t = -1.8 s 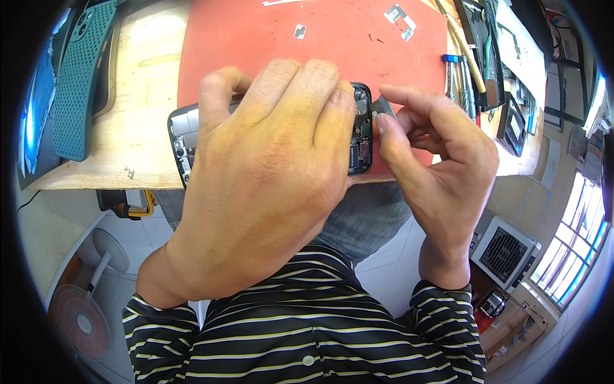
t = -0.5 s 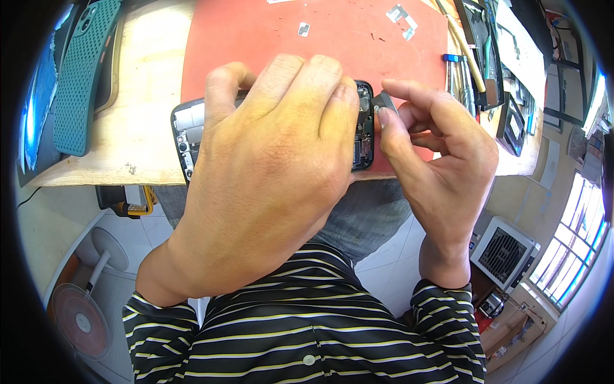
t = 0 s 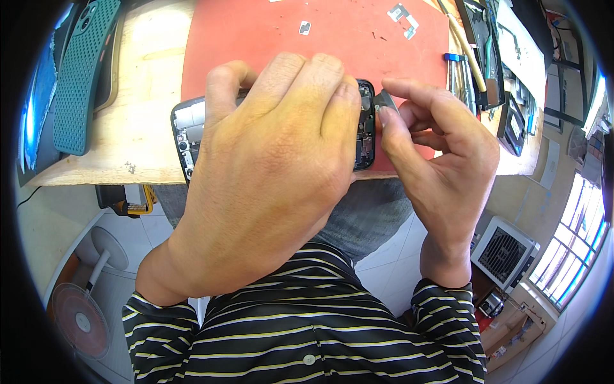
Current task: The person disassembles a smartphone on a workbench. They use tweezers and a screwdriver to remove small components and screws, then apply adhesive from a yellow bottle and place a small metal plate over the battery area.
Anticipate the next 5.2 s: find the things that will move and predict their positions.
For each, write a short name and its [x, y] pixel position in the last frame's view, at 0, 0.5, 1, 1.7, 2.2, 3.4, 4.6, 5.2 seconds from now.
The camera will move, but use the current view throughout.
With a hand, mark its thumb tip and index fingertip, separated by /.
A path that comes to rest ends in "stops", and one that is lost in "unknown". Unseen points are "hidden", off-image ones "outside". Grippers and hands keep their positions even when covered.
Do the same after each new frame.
metal razor blade: [384, 102] [383, 101] [384, 108] [384, 109] stops
left hand: [321, 177]/[344, 96] [324, 179]/[342, 94] [328, 178]/[342, 96] [332, 138]/[344, 95] [330, 118]/[339, 88] [335, 117]/[343, 90] [345, 148]/[346, 97] [342, 144]/[345, 90]
right hand: [388, 116]/[387, 81] [388, 117]/[385, 83] [390, 123]/[385, 90] [392, 126]/[387, 89] [389, 124]/[385, 88] [388, 131]/[386, 96] [387, 129]/[393, 99] [384, 126]/[387, 96]

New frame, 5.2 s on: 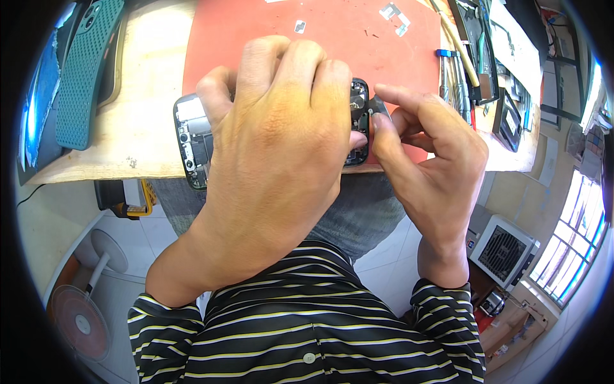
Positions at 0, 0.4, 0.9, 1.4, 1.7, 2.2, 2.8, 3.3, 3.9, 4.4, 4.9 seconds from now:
opened black smartphone: [359, 119] [363, 120] [363, 120] [362, 121] [361, 121] [361, 120] [359, 120] [359, 120] [360, 120] [359, 120] [334, 120]
metal razor blade: [378, 108] [377, 111] [377, 114] [377, 115] [378, 114] [379, 112] [389, 102] [381, 103] [375, 105] [379, 103] [369, 114]
right hand: [378, 120]/[380, 91] [382, 126]/[379, 94] [376, 129]/[385, 97] [379, 129]/[380, 98] [377, 129]/[383, 106] [378, 128]/[381, 102] [390, 114]/[392, 84] [384, 113]/[380, 81] [385, 116]/[376, 90] [383, 115]/[378, 89] [383, 130]/[386, 88]

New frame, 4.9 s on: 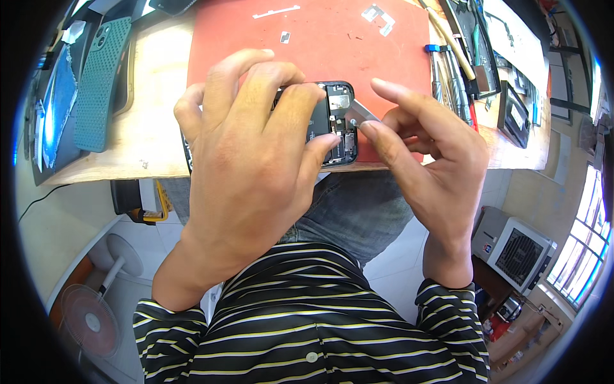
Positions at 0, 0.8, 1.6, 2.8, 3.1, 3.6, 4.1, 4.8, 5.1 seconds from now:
metal razor blade: [361, 114] [353, 133] [344, 122] [370, 98] [366, 95] [365, 97] [367, 99] [359, 93] [363, 92]
left hand: [317, 141]/[315, 99] [313, 166]/[321, 96] [311, 145]/[320, 89] [297, 128]/[311, 101] [294, 129]/[307, 103] [304, 127]/[312, 102] [306, 124]/[312, 96] [307, 125]/[315, 94] [311, 127]/[322, 88]
right hand: [375, 128]/[374, 88] [376, 142]/[371, 131] [362, 130]/[363, 122] [349, 138]/[357, 122] [346, 132]/[358, 120] [345, 125]/[353, 115] [351, 123]/[353, 110] [345, 122]/[349, 112] [346, 119]/[353, 113]

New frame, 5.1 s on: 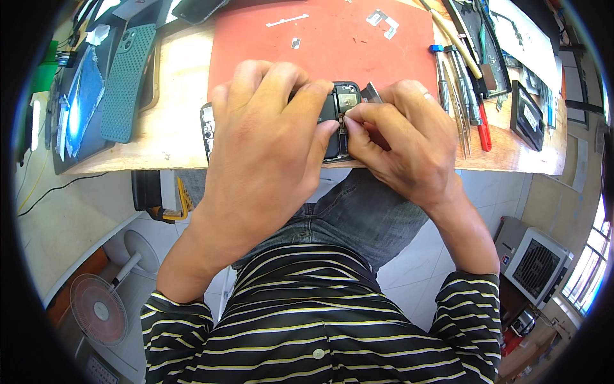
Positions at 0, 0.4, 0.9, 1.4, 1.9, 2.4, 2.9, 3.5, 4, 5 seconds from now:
opened black smartphone: [329, 114] [331, 116] [325, 113] [309, 132] [305, 134] [302, 140] [304, 140] [301, 143] stops
metal razor blade: [370, 93] [371, 97] [420, 106] [388, 105] [368, 110] [363, 116] [358, 120] [355, 121] [356, 129] [356, 119]
left hand: [322, 126]/[330, 89] [328, 131]/[335, 87] [330, 125]/[324, 93] [324, 181]/[323, 94] [319, 176]/[324, 96] [314, 181]/[315, 101] [326, 181]/[313, 103] [322, 181]/[316, 108] [324, 180]/[316, 112] [327, 180]/[316, 111]
right hand: [355, 120]/[360, 112] [359, 123]/[361, 115] [414, 126]/[417, 112] [395, 116]/[401, 119] [380, 125]/[387, 129] [371, 129]/[387, 138] [368, 135]/[385, 141] [365, 136]/[380, 139] [363, 140]/[379, 144] [364, 133]/[377, 135]

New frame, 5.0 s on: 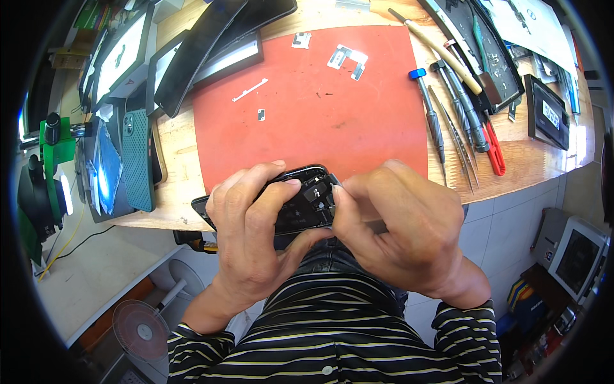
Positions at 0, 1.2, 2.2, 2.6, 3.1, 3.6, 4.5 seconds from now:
opened black smartphone: [290, 207] [291, 209] [293, 209] [292, 209] [291, 207] [283, 195] [282, 184]
metal razor blade: [334, 180] [334, 181] [338, 183] [338, 184] [343, 184] [352, 180] [352, 180]
left hand: [324, 231]/[292, 181] [323, 232]/[294, 183] [326, 232]/[295, 185] [325, 233]/[295, 185] [324, 232]/[292, 181] [314, 215]/[291, 168] [304, 194]/[298, 158]
right hand: [345, 192]/[355, 195] [346, 191]/[355, 193] [346, 198]/[370, 204] [350, 196]/[359, 198] [352, 197]/[366, 202] [361, 193]/[370, 190] [361, 188]/[366, 189]

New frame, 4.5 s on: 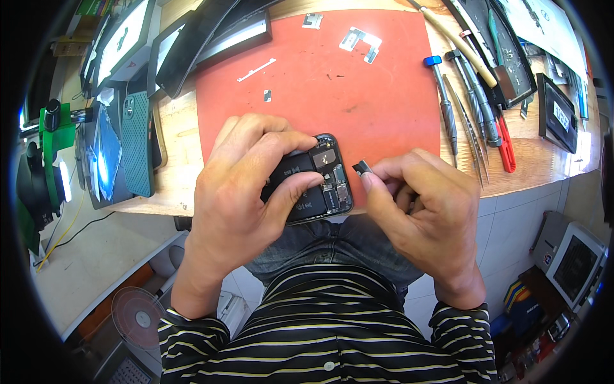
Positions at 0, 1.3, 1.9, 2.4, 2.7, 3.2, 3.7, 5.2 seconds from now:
opened black smartphone: [288, 170] [303, 169] [305, 165] [297, 182] [290, 180] [286, 180] [286, 184] [285, 186]
left hand: [311, 181]/[306, 142] [308, 179]/[308, 146] [311, 177]/[307, 141] [317, 196]/[307, 147] [309, 186]/[302, 147] [306, 187]/[301, 146] [311, 189]/[302, 149] [315, 191]/[301, 152]

